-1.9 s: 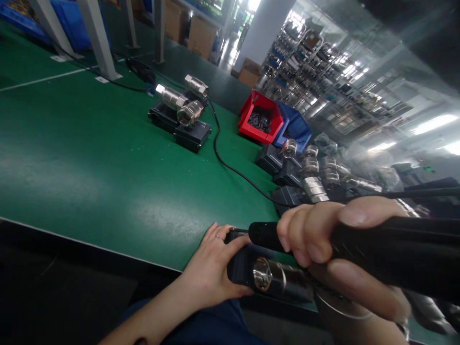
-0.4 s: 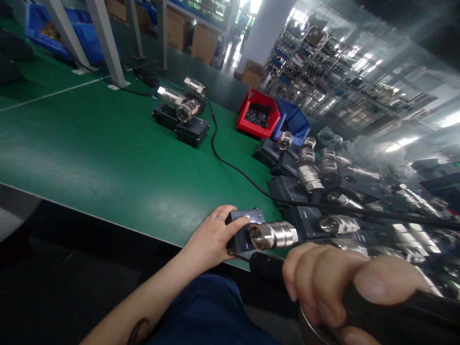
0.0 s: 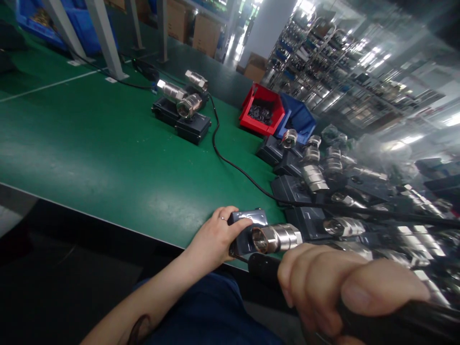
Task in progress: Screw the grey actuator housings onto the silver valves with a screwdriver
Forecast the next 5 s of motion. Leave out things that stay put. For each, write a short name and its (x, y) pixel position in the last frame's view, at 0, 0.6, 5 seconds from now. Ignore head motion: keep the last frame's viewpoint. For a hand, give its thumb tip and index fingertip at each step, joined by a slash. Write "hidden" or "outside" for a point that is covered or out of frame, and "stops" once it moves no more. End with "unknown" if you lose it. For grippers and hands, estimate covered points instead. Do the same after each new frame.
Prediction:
grey actuator with silver valve: (260, 235) (246, 242) hidden
left hand: (234, 249)/(250, 221) (217, 251)/(240, 229) unknown

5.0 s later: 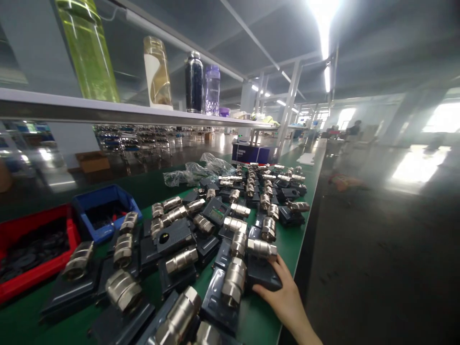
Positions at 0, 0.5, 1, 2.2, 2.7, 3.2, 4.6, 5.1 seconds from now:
grey actuator with silver valve: (263, 264) (258, 243) (253, 231) hidden hidden hidden hidden hidden
grey actuator with silver valve: (175, 321) (187, 296) (197, 276) hidden hidden hidden hidden hidden
right hand: (258, 281)/(264, 258) (251, 257)/(259, 241) (249, 238)/(254, 229) unknown

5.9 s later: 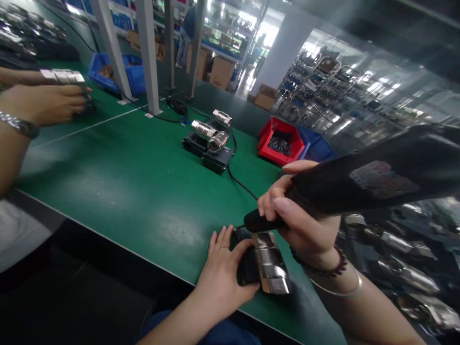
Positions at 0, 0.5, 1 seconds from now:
black electric screwdriver: (352, 184) (332, 180) (319, 184)
right hand: (271, 200)/(285, 172) (264, 191)/(274, 167) (274, 192)/(281, 171)

